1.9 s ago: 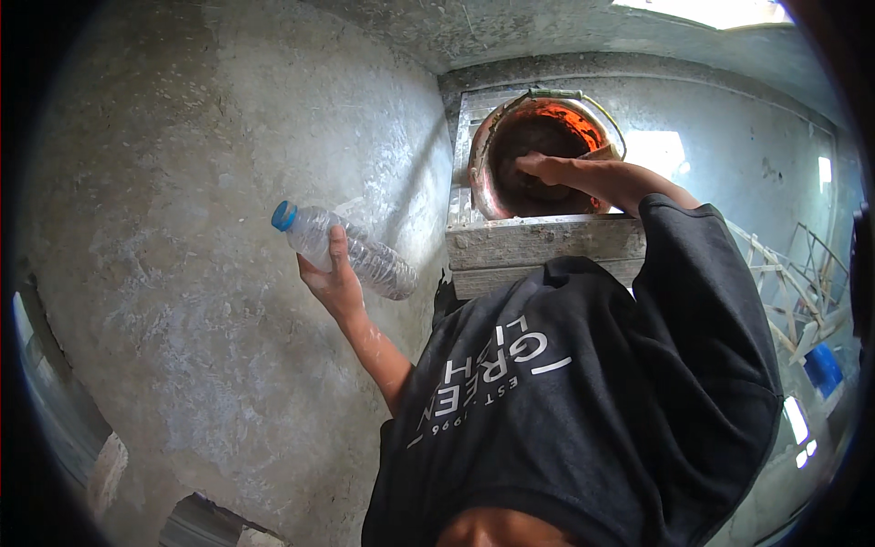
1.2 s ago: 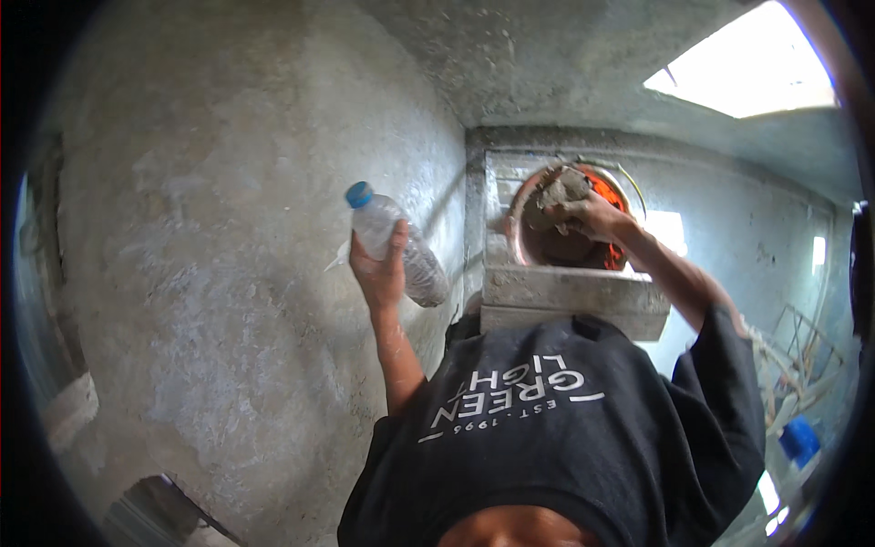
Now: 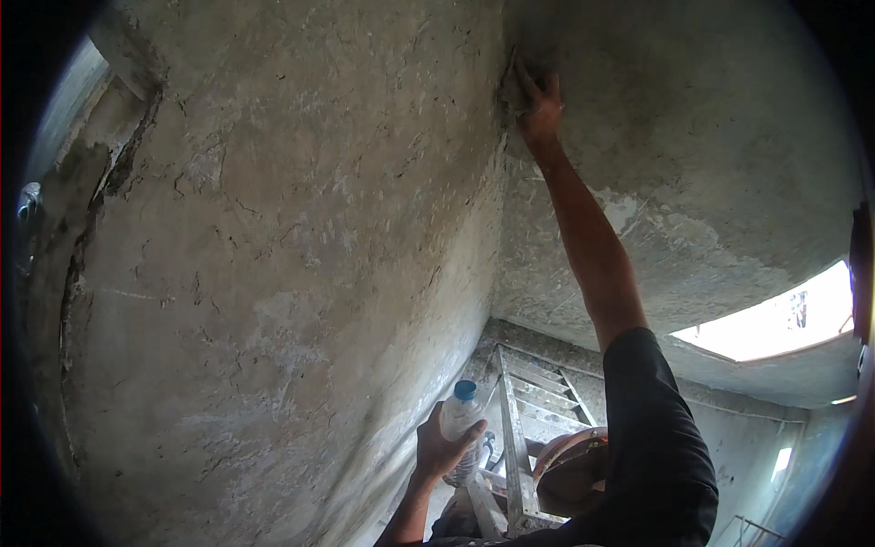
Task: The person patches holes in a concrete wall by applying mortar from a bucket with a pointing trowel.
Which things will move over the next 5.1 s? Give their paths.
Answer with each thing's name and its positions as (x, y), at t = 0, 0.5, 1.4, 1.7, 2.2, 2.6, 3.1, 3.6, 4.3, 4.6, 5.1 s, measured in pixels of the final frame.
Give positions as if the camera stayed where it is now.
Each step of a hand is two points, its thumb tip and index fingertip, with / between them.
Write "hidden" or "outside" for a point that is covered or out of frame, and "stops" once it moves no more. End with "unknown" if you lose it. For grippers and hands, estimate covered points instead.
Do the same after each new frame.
clear plastic water bottle with blue cap: (461, 429) (464, 433) (468, 434) (470, 433) (475, 432) (489, 430) (468, 435) (478, 431) (468, 433) stops
mortar-covered sponge pad: (521, 85) (525, 84) (522, 88) (526, 107) (533, 129) (548, 106) (539, 69) (552, 44) (529, 156) (562, 20) (565, 292)
left hand: (484, 424)/(462, 409) (488, 427)/(467, 410) (493, 428)/(471, 413) (495, 429)/(472, 412) (500, 428)/(477, 409) (516, 428)/(494, 407) (492, 430)/(470, 412) (502, 429)/(481, 409) (493, 427)/(471, 411) stops
right hand: (520, 98)/(515, 61) (518, 93)/(519, 60) (512, 97)/(518, 57) (517, 113)/(519, 77) (520, 129)/(524, 107) (561, 92)/(558, 94) (538, 55)/(533, 53) (552, 29)/(548, 22) (538, 156)/(518, 131) (559, 19)/outside (561, 298)/(551, 287)

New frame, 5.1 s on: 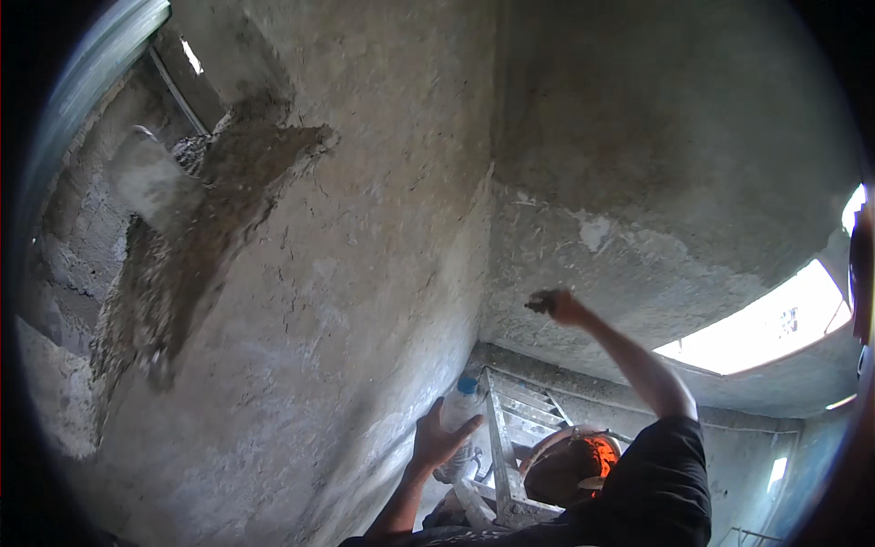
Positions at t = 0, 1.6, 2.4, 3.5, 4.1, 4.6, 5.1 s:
clear plastic water bottle with blue cap: (459, 425) (515, 443) (493, 444) (496, 444) (490, 437) (466, 424) (464, 416)
mortar-covered sponge pad: (543, 301) (585, 395) (647, 425) (668, 443) (647, 413) (570, 132) (531, 135)
left hand: (480, 418)/(460, 404) (547, 434)/(527, 407) (537, 431)/(519, 408) (516, 431)/(498, 411) (502, 427)/(484, 407) (483, 417)/(463, 400) (482, 410)/(463, 393)
right hand: (539, 306)/(531, 296) (578, 379)/(571, 385) (665, 422)/(667, 428) (666, 448)/(666, 436) (647, 402)/(642, 395) (565, 134)/(557, 118) (537, 138)/(512, 117)

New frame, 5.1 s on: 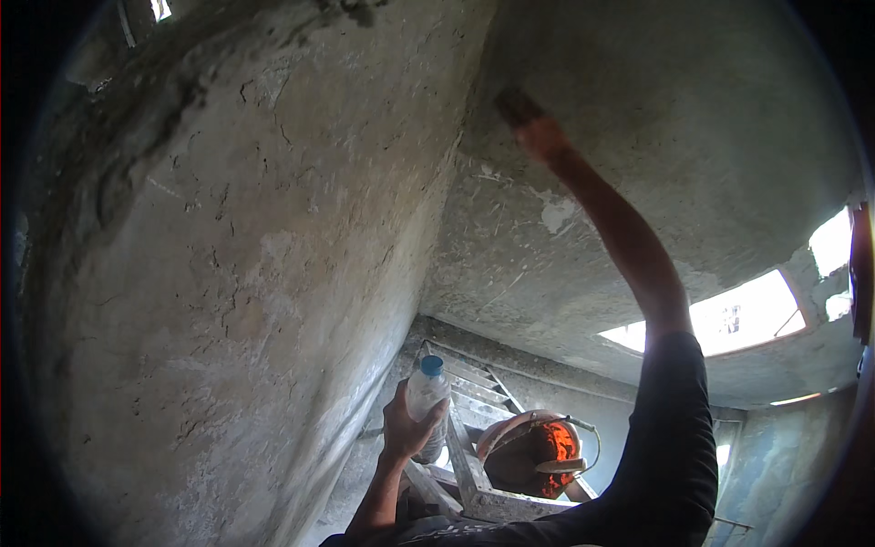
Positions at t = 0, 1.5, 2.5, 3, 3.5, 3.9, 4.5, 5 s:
clear plastic water bottle with blue cap: (427, 408) (436, 409) (435, 410) (439, 408) (430, 411) (436, 411) (431, 413) (428, 432)
mortar-covered sponge pad: (517, 109) (523, 46) (543, 96) (529, 85) (549, 86) (542, 93) (552, 311) (537, 458)
left hand: (447, 402)/(424, 382) (457, 406)/(435, 385) (455, 405)/(432, 384) (461, 406)/(438, 383) (450, 410)/(424, 387) (456, 408)/(431, 385) (449, 411)/(429, 389) (442, 420)/(414, 389)
right hand: (522, 114)/(499, 88) (527, 85)/(531, 81) (550, 120)/(528, 97) (540, 112)/(515, 83) (545, 99)/(548, 66) (540, 101)/(538, 71) (561, 306)/(555, 286) (535, 457)/(530, 448)

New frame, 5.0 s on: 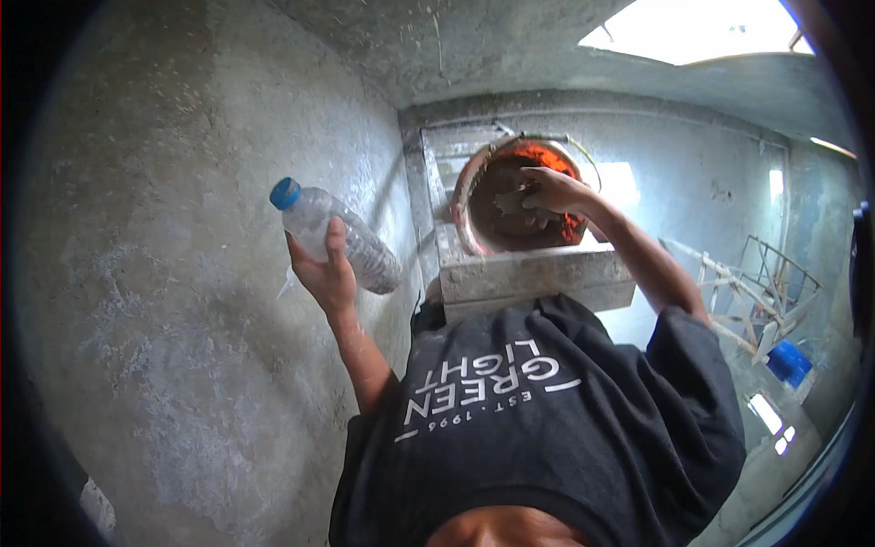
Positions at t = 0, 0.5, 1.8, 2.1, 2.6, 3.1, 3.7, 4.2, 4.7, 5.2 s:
clear plastic water bottle with blue cap: (338, 238) (329, 273) (335, 269) (342, 250) (347, 218) (339, 204) (351, 208) stops
mortar-covered sponge pad: (528, 201) (505, 195) (505, 208) (505, 182) outside hidden hidden hidden hidden hidden
left hand: (332, 221)/(304, 205) (316, 254)/(285, 244) (327, 251)/(298, 240) (341, 234)/(311, 222) (354, 208)/(329, 199) (350, 188)/(329, 181) (361, 194)/(340, 186) (363, 195)/(341, 187) stops
right hand: (523, 201)/(515, 192) (495, 206)/(496, 203) (495, 211)/(490, 212) (511, 197)/(495, 190) outside unknown

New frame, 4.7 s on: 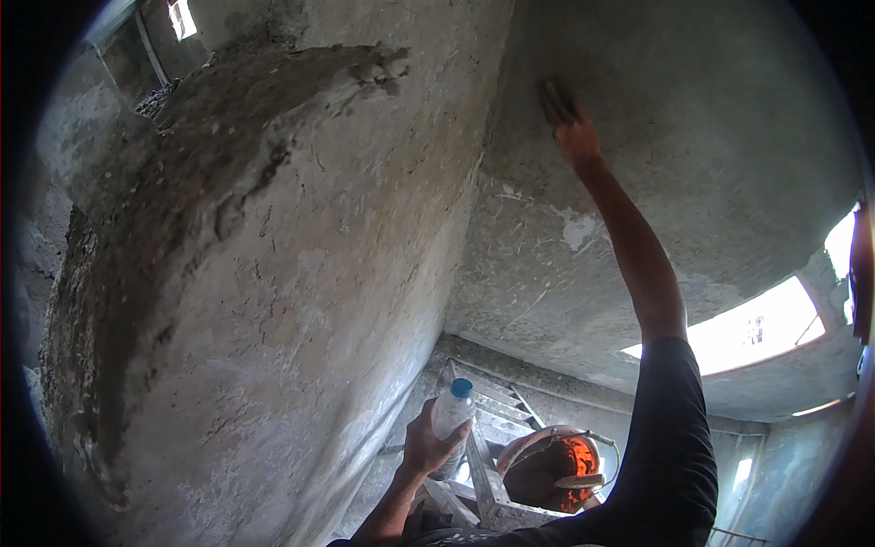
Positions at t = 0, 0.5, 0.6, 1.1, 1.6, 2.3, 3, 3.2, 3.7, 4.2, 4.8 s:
mortar-covered sponge pad: (556, 103) (562, 95) (554, 109) (559, 100) (548, 91) (539, 148) (543, 99) (546, 104) (549, 95) (546, 99) (541, 115)
right hand: (560, 121)/(546, 96) (559, 114)/(548, 84) (554, 126)/(542, 95) (561, 118)/(544, 93) (549, 116)/(532, 84) (536, 157)/(521, 135) (543, 114)/(528, 84) (547, 117)/(532, 89) (551, 111)/(533, 85) (551, 116)/(527, 92) (540, 134)/(523, 110)

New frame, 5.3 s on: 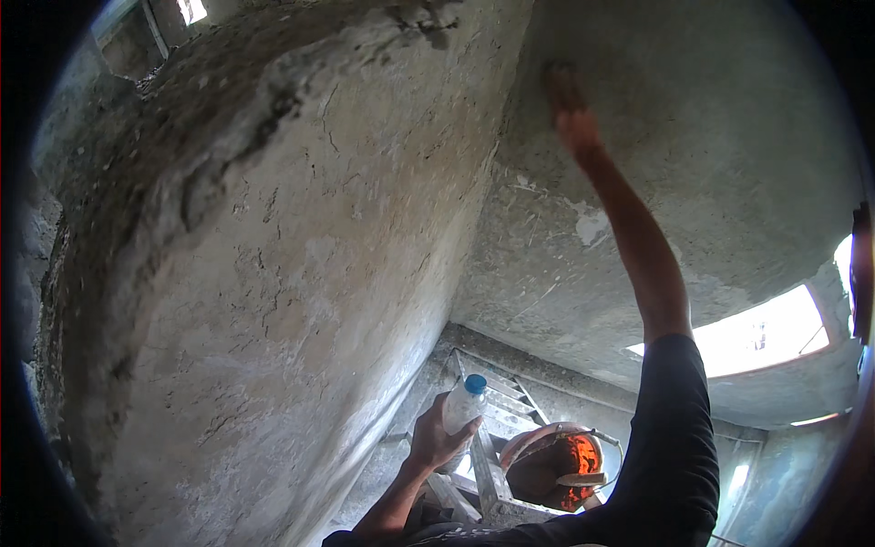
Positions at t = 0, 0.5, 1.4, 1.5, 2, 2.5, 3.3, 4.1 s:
mortar-covered sponge pad: (562, 88) (582, 66) (592, 195) (604, 158) (562, 105) (594, 38) (585, 32) (537, 116)
right hand: (561, 105)/(546, 78) (577, 80)/(567, 47) (594, 174)/(582, 173) (602, 153)/(603, 143) (547, 123)/(539, 103) (589, 51)/(570, 17) (575, 35)/(561, 8) (532, 128)/(512, 106)

